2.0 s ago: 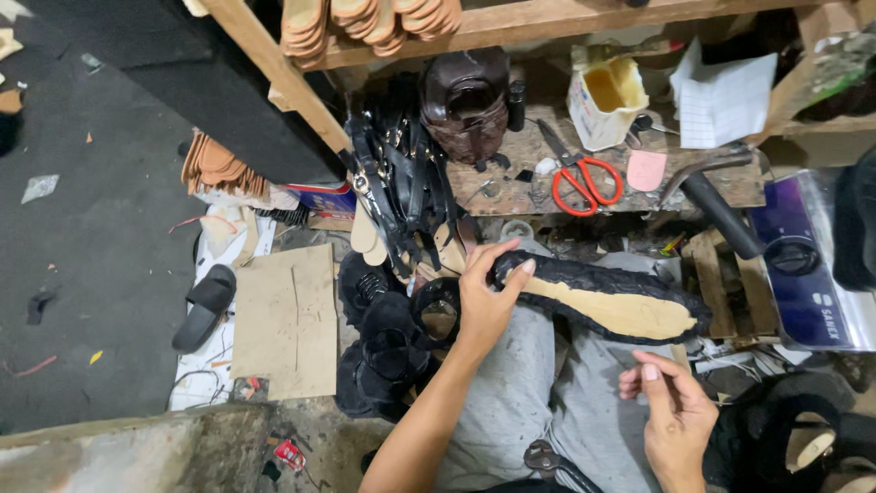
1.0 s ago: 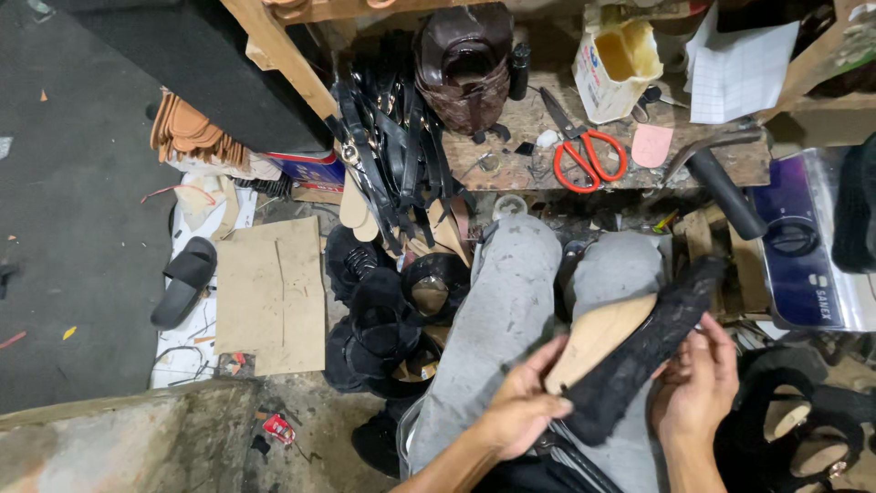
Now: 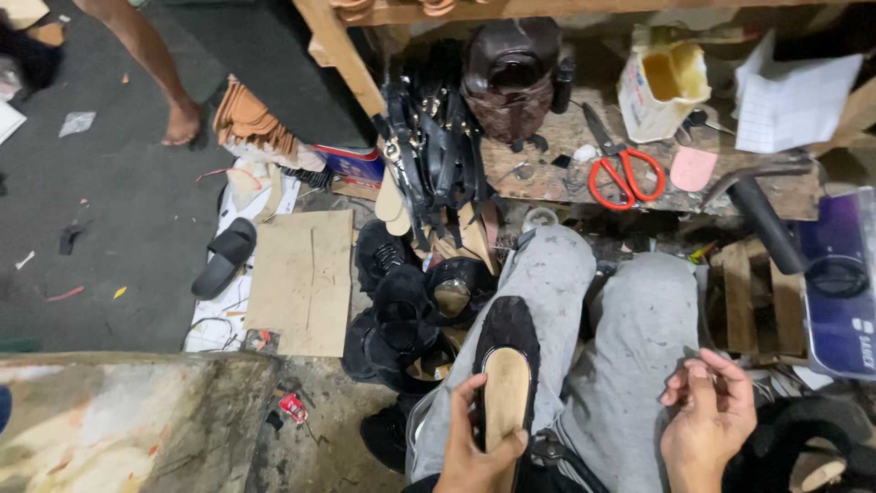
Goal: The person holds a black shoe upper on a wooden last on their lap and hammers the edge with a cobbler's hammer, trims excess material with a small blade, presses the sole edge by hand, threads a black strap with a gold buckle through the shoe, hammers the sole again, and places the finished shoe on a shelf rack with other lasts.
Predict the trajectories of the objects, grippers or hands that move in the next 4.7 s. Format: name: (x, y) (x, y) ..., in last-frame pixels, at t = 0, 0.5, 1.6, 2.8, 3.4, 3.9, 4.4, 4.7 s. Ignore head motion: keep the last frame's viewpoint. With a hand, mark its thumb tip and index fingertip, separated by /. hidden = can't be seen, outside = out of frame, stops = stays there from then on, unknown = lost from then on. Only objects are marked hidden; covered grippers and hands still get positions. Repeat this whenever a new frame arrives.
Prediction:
black strap with gold buckle: hidden hidden (418, 126) (521, 396) (519, 415) (502, 392) (454, 334) (485, 319)
left hand: (526, 440)/(485, 377) (537, 427)/(492, 360) (433, 139)/(420, 125) (443, 382)/(456, 381) (471, 417)/(471, 425) (432, 367)/(435, 368) (458, 311)/(469, 285) (493, 301)/(502, 282)
right hand: (698, 367)/(703, 357) (698, 370)/(701, 364) (673, 350)/(673, 348) (606, 402)/(598, 400) (581, 430)/(583, 442) (580, 418)/(584, 421) (649, 255)/(639, 251) (608, 179)/(623, 145)

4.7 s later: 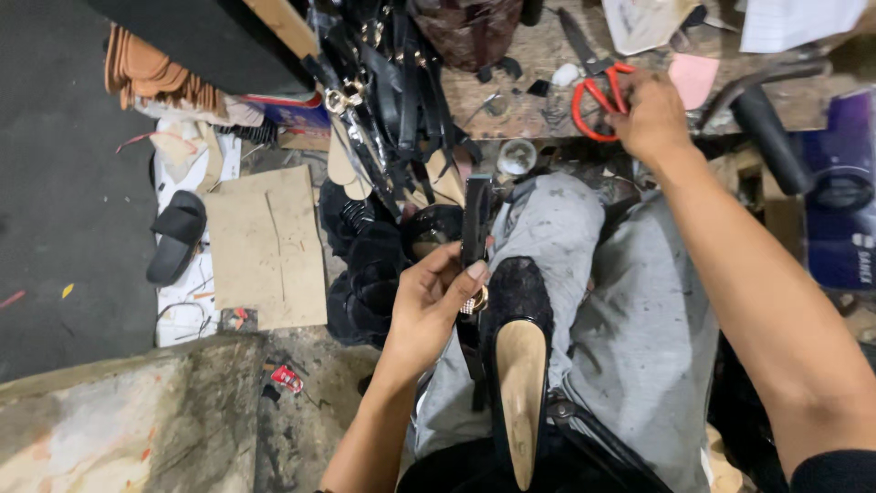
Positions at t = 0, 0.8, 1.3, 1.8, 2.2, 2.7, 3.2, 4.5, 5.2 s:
black lace shoe on wooden last: (519, 363) (519, 363) (519, 363) (519, 363) (519, 363) (519, 363) (519, 363) (551, 359) (578, 414)
black strap with gold buckle: (472, 290) (457, 345) (510, 328) (511, 334) (510, 329) (434, 290) (436, 305) (547, 400) outside
red-handled scissors: (600, 79) (642, 266) (582, 364) (586, 372) (589, 364) (610, 159) (601, 92) (601, 92) hidden
left hand: (479, 270)/(486, 246) (457, 319)/(466, 306) (522, 341)/(535, 309) (523, 346)/(540, 315) (523, 339)/(538, 314) (435, 269)/(430, 257) (391, 287)/(400, 259) (500, 406)/(499, 400) (498, 455)/(496, 447)
right hand: (595, 105)/(612, 60) (625, 310)/(624, 290) (561, 379)/(559, 343) (566, 385)/(551, 335) (571, 373)/(563, 368) (573, 159)/(608, 166) (513, 312)/(501, 251) (584, 399)/(589, 398) (609, 465)/(616, 460)

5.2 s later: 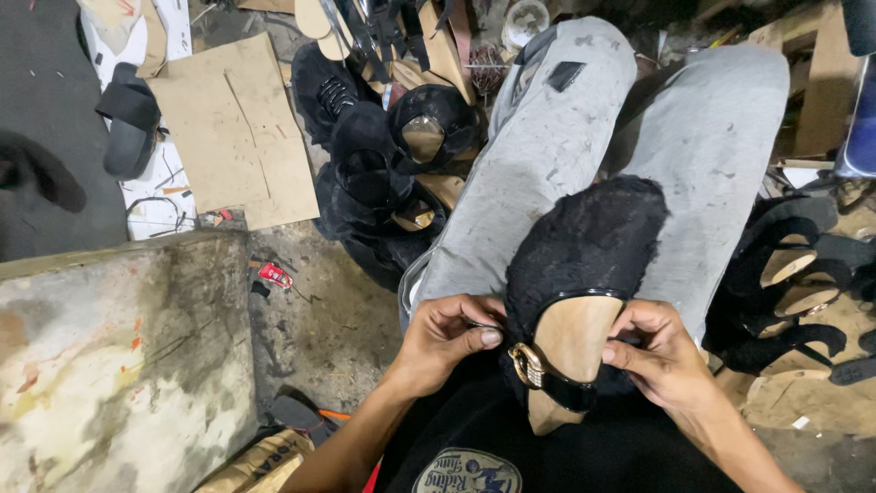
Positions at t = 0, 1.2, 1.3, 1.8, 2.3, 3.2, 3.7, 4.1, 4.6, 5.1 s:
black lace shoe on wooden last: (578, 301) (577, 288) (538, 302) (545, 299) (616, 318) (453, 351) (460, 347) (480, 349) (489, 359) (504, 348)
black strap with gold buckle: (545, 378) (552, 357) (516, 386) (529, 371) (597, 386) (472, 410) (478, 417) (489, 429) (510, 431) (460, 380)
left hand: (494, 339)/(492, 332) (498, 330)/(495, 324) (488, 334)/(483, 328) (488, 334)/(485, 334) (517, 358)/(520, 350) (491, 342)/(492, 339) (492, 327)/(497, 330) (502, 320)/(511, 327) (524, 304)/(542, 320) (512, 288)/(542, 301)
right hand: (601, 348)/(609, 344) (594, 334)/(598, 328) (583, 365)/(595, 353) (589, 361)/(599, 356) (616, 358)/(613, 308) (556, 392)/(571, 400) (561, 385)/(576, 390) (567, 391)/(570, 380) (587, 394)/(584, 377) (607, 313)/(586, 308)

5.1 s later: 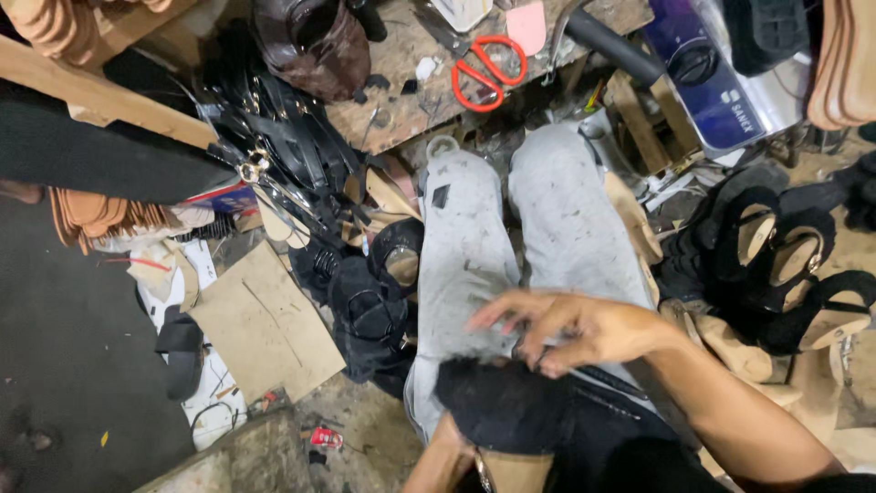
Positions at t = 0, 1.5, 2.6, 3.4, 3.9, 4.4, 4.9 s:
black lace shoe on wooden last: (504, 422) (515, 182) (507, 193) (504, 193) stops
black strap with gold buckle: (483, 470) (497, 199) (492, 198) (494, 206) (490, 203) stops
left hand: (496, 363)/(527, 364) (486, 231)/(469, 170) (496, 235)/(469, 192) (499, 243)/(469, 192) (500, 242)/(476, 196) (497, 243)/(476, 192) (495, 239)/(472, 187)
right hand: (544, 355)/(525, 358) (516, 221)/(510, 212) (507, 223)/(509, 174) (515, 202)/(502, 194) (523, 200)/(503, 195) (512, 215)/(498, 204) (505, 214)/(494, 203)

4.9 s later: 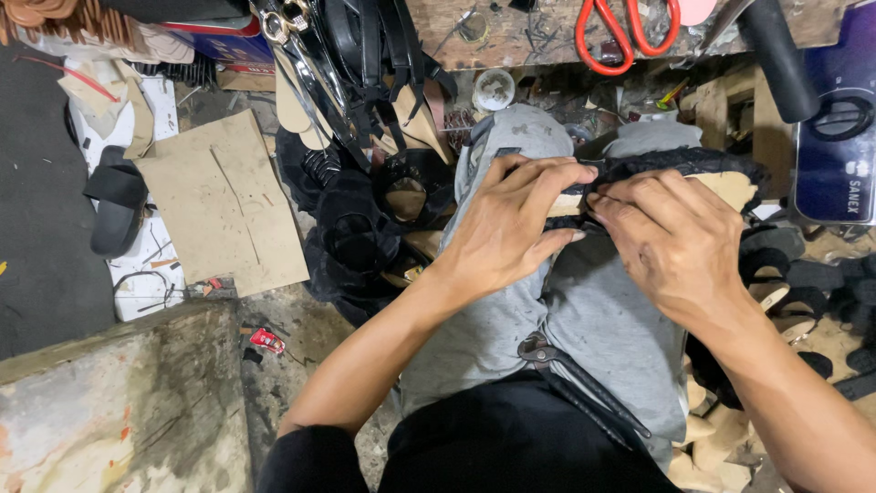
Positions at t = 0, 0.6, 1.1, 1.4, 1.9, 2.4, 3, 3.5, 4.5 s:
black lace shoe on wooden last: (609, 194) (619, 179) (615, 188) (612, 186) (607, 188) (608, 187) (608, 189) (613, 177) (610, 181)
black strap with gold buckle: (586, 200) (587, 189) (586, 195) (583, 194) (579, 191) (578, 188) (574, 189) (572, 177) (568, 189)
black-handled cobbler's hammer: (776, 52) (776, 52) (776, 52) (776, 52) (776, 52) (776, 52) (776, 52) (773, 35) (618, 266)
left hand: (574, 240)/(583, 174) (574, 230)/(578, 191) (569, 234)/(579, 187) (570, 234)/(585, 177) (571, 236)/(573, 186) (556, 222)/(562, 197) (554, 211)/(554, 194) (522, 142)/(522, 141) (517, 141)/(518, 150)
right hand: (602, 218)/(601, 203) (615, 237)/(592, 191) (588, 226)/(600, 215) (588, 217)/(598, 207) (574, 224)/(592, 202) (565, 233)/(590, 167) (578, 219)/(586, 161) (743, 53)/outside (594, 277)/(610, 254)

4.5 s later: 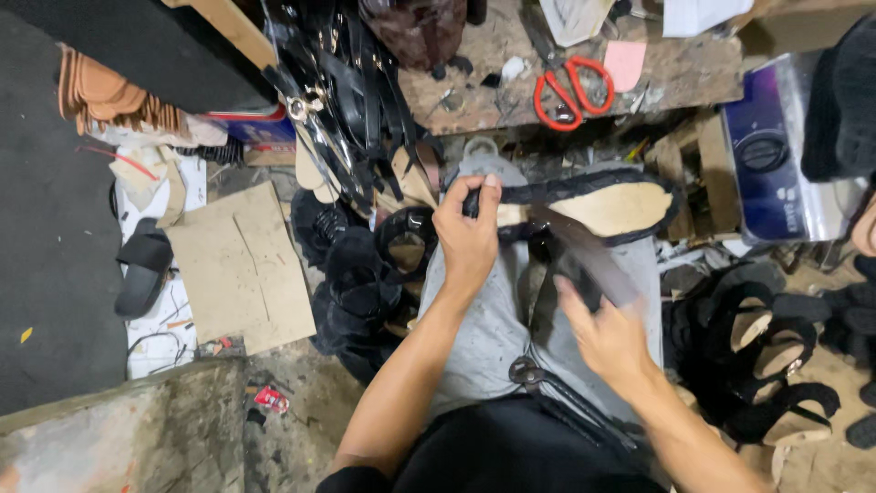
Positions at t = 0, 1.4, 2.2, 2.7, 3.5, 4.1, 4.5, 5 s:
black lace shoe on wooden last: (572, 210) (564, 213) (565, 216) (564, 218) (567, 224) (570, 228) (606, 189) (572, 208)
black strap with gold buckle: (538, 219) hidden (530, 215) (531, 204) (529, 216) (551, 215) (567, 213) (588, 212)
black-handled cobbler's hammer: (582, 274) (574, 260) (769, 407) (581, 268) (654, 247) (675, 100) (683, 96) (683, 96)
left hand: (491, 181)/(494, 190) (482, 184)/(485, 192) (483, 180)/(486, 188) (483, 179)/(484, 188) (506, 174)/(501, 176) (553, 254)/(628, 200) (576, 245)/(577, 149) (490, 188)/(548, 157)
right hand: (562, 285)/(574, 266) (561, 291)/(567, 282) (710, 426)/(700, 371) (585, 293)/(591, 274) (625, 263)/(620, 271) (669, 122)/(698, 94) (683, 166)/(690, 146) (608, 316)/(601, 260)

